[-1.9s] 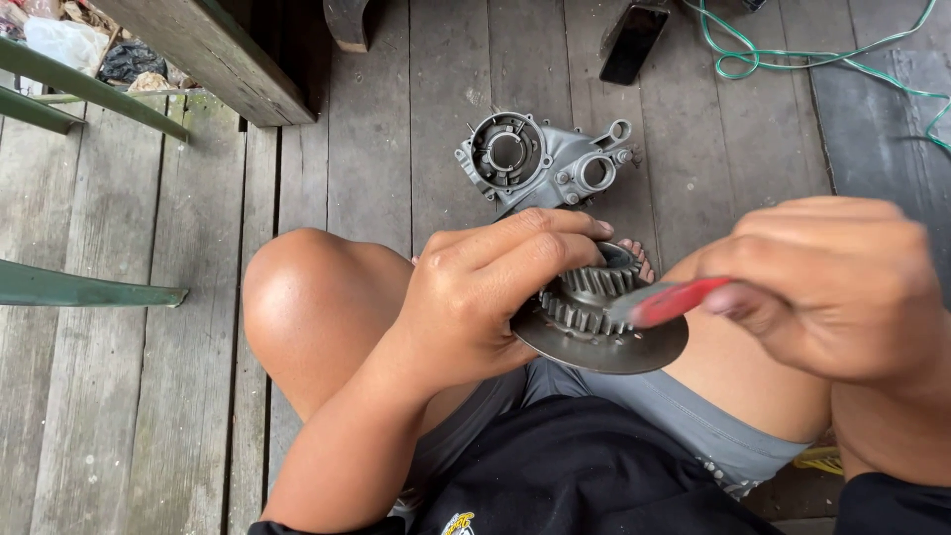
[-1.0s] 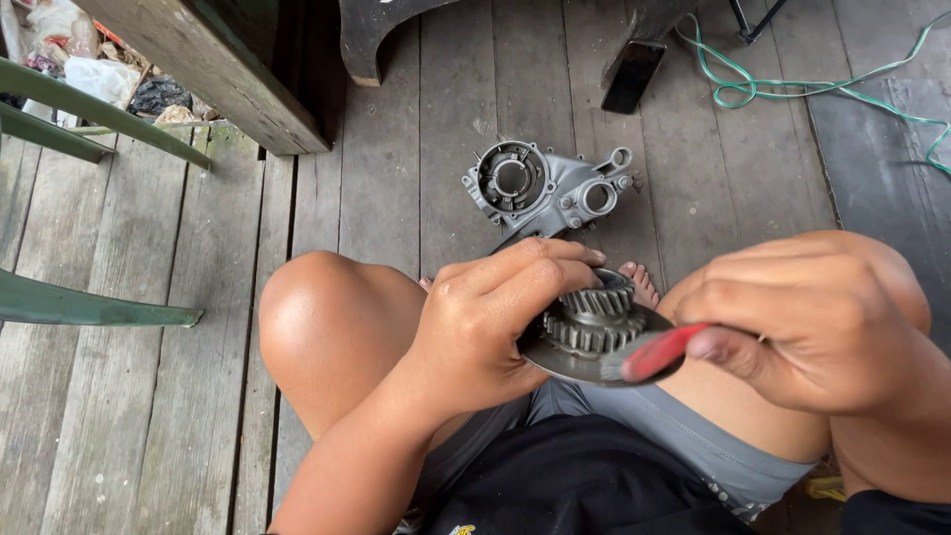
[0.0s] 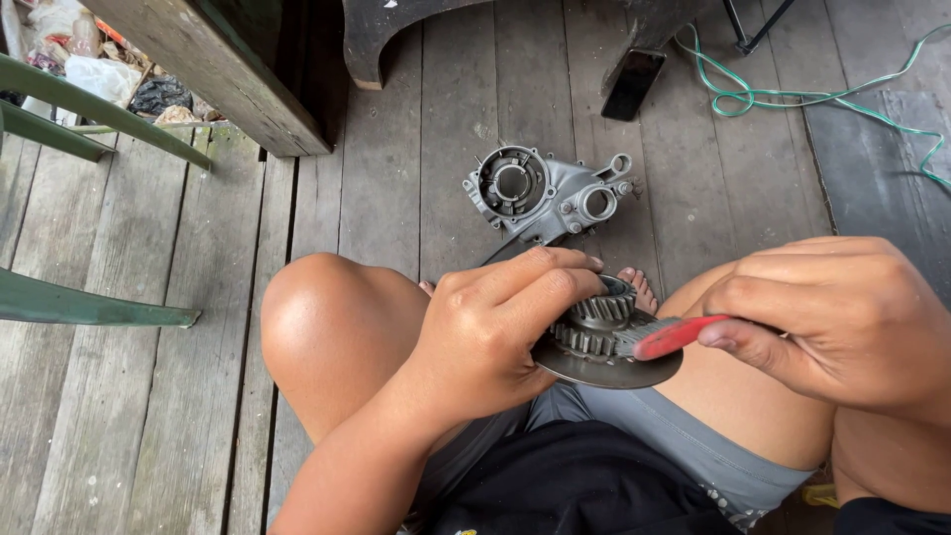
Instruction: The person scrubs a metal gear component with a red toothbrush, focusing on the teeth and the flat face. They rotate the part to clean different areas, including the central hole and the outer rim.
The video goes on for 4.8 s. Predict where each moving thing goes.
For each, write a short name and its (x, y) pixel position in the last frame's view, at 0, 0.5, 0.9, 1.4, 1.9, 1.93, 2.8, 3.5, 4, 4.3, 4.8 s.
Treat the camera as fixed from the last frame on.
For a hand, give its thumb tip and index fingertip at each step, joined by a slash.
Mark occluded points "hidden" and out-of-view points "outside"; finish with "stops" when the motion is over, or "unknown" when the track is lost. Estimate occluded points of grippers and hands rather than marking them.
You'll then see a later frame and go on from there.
metal gear with flat disc: (603, 330) (604, 329) (602, 333) (601, 336) (599, 345) (600, 342) (598, 355) (598, 336) (597, 336) (599, 332) (594, 326)
red toothbrush: (684, 333) (689, 319) (696, 341) (699, 333) (699, 335) (702, 332) (709, 374) (675, 320) (693, 366) (674, 321) (679, 316)
left hand: (574, 301)/(596, 289) (563, 307)/(596, 289) (591, 313)/(594, 294) (587, 307)/(602, 298) (593, 315)/(604, 305) (591, 314)/(603, 305) (603, 340)/(600, 326) (602, 313)/(606, 297) (595, 310)/(604, 297) (594, 311)/(600, 299) (584, 302)/(591, 294)
right hand: (712, 330)/(659, 323) (716, 323)/(671, 323) (733, 337)/(686, 335) (726, 314)/(672, 317) (732, 335)/(712, 319) (738, 331)/(711, 315) (738, 360)/(700, 340) (701, 321)/(695, 298) (722, 344)/(678, 340) (701, 331)/(646, 338) (699, 324)/(687, 307)

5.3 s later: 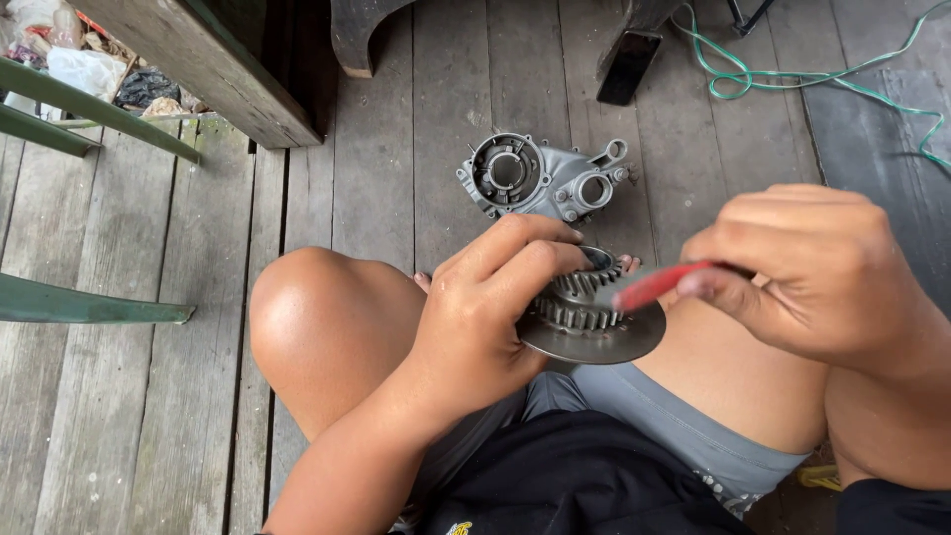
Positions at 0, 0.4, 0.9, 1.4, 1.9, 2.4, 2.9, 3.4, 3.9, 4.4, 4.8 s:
metal gear with flat disc: (585, 303) (589, 308) (579, 320) (586, 334) (602, 318) (593, 310) (589, 300) (584, 299) (587, 297) (608, 330) (611, 348)
red toothbrush: (664, 281) (668, 275) (694, 325) (739, 385) (672, 385) (645, 321) (679, 231) (659, 291) (656, 286) (675, 316) (690, 289)
left hand: (573, 285)/(581, 266) (574, 287)/(584, 280) (586, 304)/(576, 291) (594, 319)/(580, 292) (579, 302)/(604, 283) (576, 288)/(590, 272) (557, 276)/(569, 257) (546, 281)/(568, 258) (525, 285)/(571, 260) (572, 298)/(605, 291) (576, 326)/(599, 307)
right hand: (684, 281)/(687, 269) (690, 294)/(683, 288) (703, 305)/(656, 319) (670, 368)/(666, 282) (665, 397)/(649, 339) (664, 317)/(664, 308) (700, 222)/(711, 231) (678, 286)/(691, 281) (678, 289)/(679, 279) (680, 323)/(671, 290) (696, 298)/(705, 270)

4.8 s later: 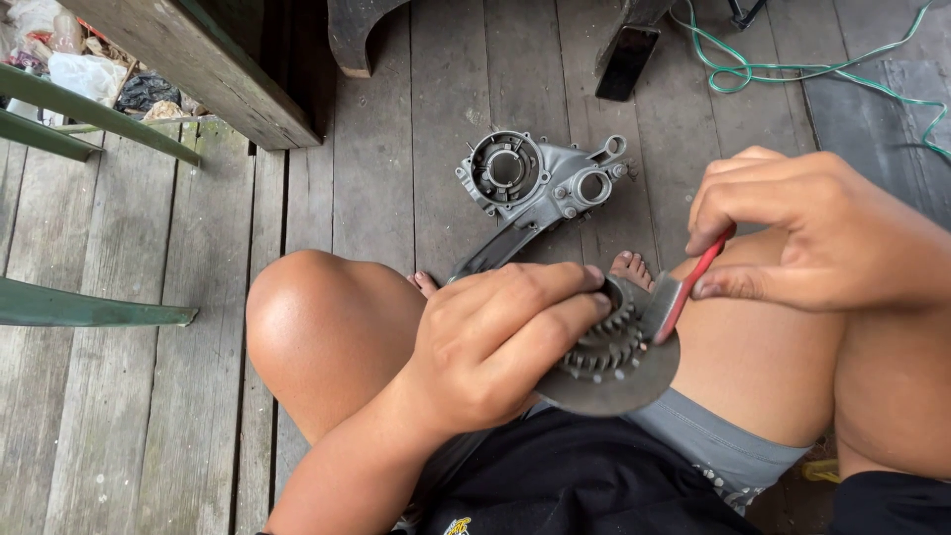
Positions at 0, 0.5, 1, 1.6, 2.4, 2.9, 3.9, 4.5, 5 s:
metal gear with flat disc: (606, 343) (615, 363) (616, 347) (621, 363) (617, 340) (627, 350) (615, 336) (618, 361) (615, 332)
red toothbrush: (688, 282) (677, 354) (667, 355) (689, 319) (677, 330) (694, 288) (668, 338) (696, 287) (631, 364)
left hand: (570, 322)/(594, 302) (592, 331)/(613, 328) (598, 326)/(614, 318) (596, 336)/(619, 333) (592, 315)/(605, 310) (607, 322)/(613, 329) (594, 323)/(611, 313) (596, 335)/(613, 337) (593, 307)/(603, 306)
right hand: (694, 291)/(704, 263) (680, 362)/(683, 324) (675, 362)/(681, 324) (697, 331)/(710, 290) (689, 334)/(693, 299) (702, 297)/(717, 257) (677, 350)/(681, 310) (703, 308)/(719, 263) (644, 374)/(670, 328)

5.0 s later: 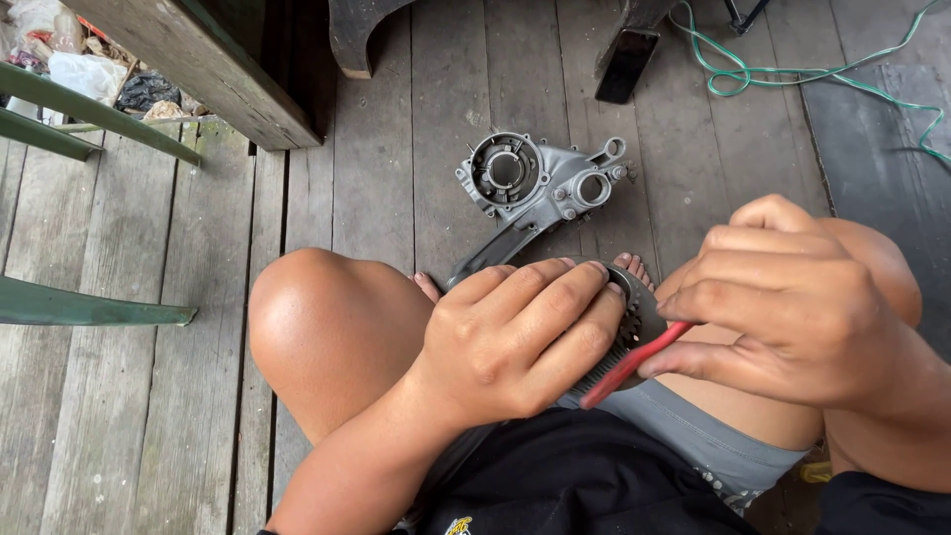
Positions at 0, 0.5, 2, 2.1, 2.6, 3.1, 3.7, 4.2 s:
metal gear with flat disc: (621, 324) (616, 348) (556, 275) (555, 268) (512, 269) (510, 261) (548, 326) (552, 316)
red toothbrush: (636, 358) (703, 233) (588, 207) (554, 266) hidden hidden (528, 362) (526, 387)
left hand: (600, 299)/(609, 299) (580, 323)/(601, 311) (548, 241)/(570, 205) (548, 250)/(564, 219) (530, 255)/(537, 212) (542, 267)/(564, 238) (529, 292)/(562, 261) (520, 273)/(559, 285)
right hand: (649, 368)/(675, 322) (705, 261)/(723, 221) (627, 236)/(616, 212) (611, 281)/(592, 253) unknown

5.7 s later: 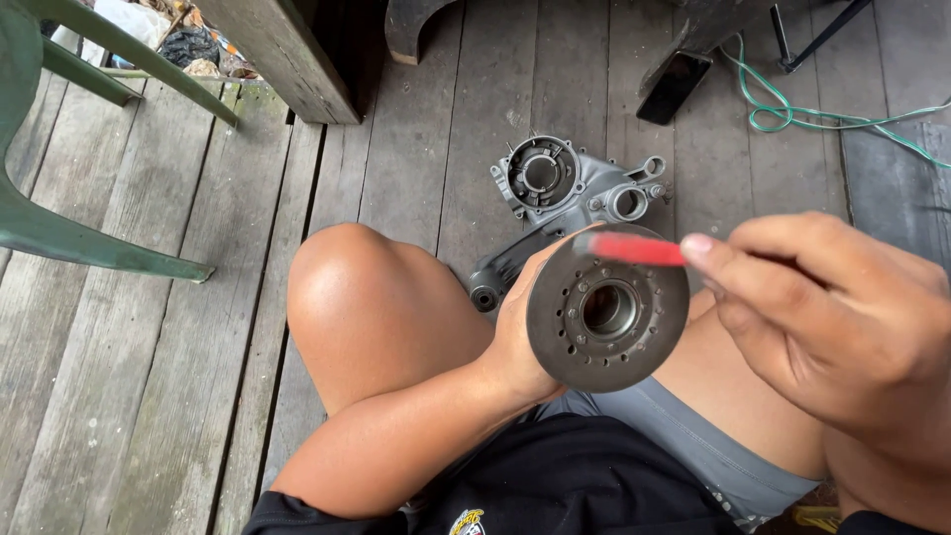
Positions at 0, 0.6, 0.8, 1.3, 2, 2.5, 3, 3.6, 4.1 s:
metal gear with flat disc: (608, 308) (595, 293) (561, 275) (538, 265) (547, 268) (546, 274) (556, 280) stops
red toothbrush: (646, 250) (627, 269) (631, 271) (607, 327) (649, 217) (651, 236) (646, 274) (668, 249) (644, 277)
left hand: (603, 266)/(631, 257) (589, 259)/(602, 227) (587, 257)/(592, 216) (582, 241)/(592, 208) (492, 259)/(503, 240) (485, 258)/(497, 240) (483, 254)/(497, 237) (483, 244)/(497, 229) (557, 233)/(579, 210)
right hand: (713, 278)/(672, 265) (696, 294)/(665, 274) (702, 282)/(677, 264) (683, 310)/(657, 289) (716, 255)/(674, 237) (718, 252)/(687, 244) (723, 267)/(692, 256) (737, 282)/(701, 258) (719, 280)/(689, 267)

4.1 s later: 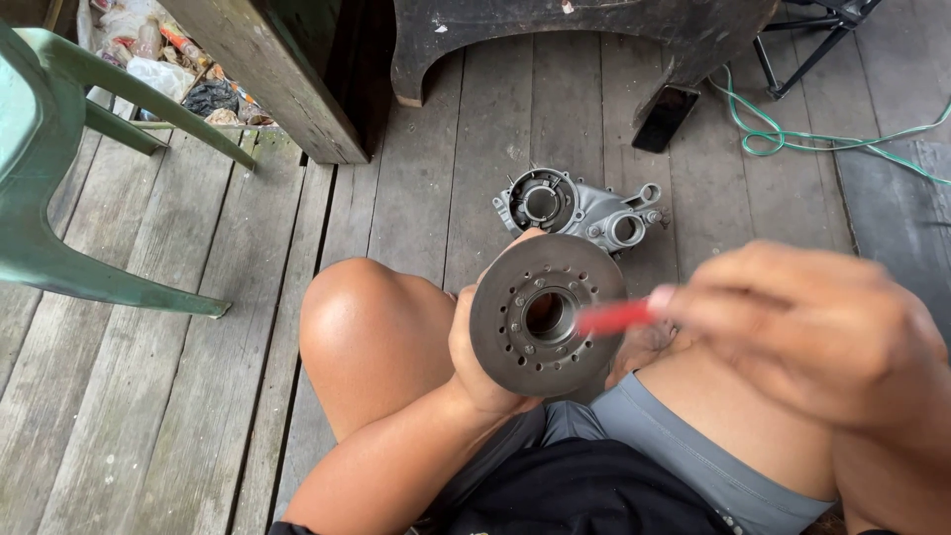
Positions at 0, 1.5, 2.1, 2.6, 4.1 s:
metal gear with flat disc: (548, 315) (555, 314) (558, 321) (554, 319) (555, 393)
red toothbrush: (623, 314) (613, 383) (647, 319) (637, 353) (640, 362)
left hand: (546, 272)/(566, 249) (627, 340)/(592, 289) (623, 331)/(596, 285) (617, 323)/(596, 281) (608, 349)/(617, 331)
right hand: (692, 316)/(663, 304) (692, 358)/(658, 334) (707, 309)/(687, 291) (705, 322)/(677, 304) (662, 363)/(660, 334)

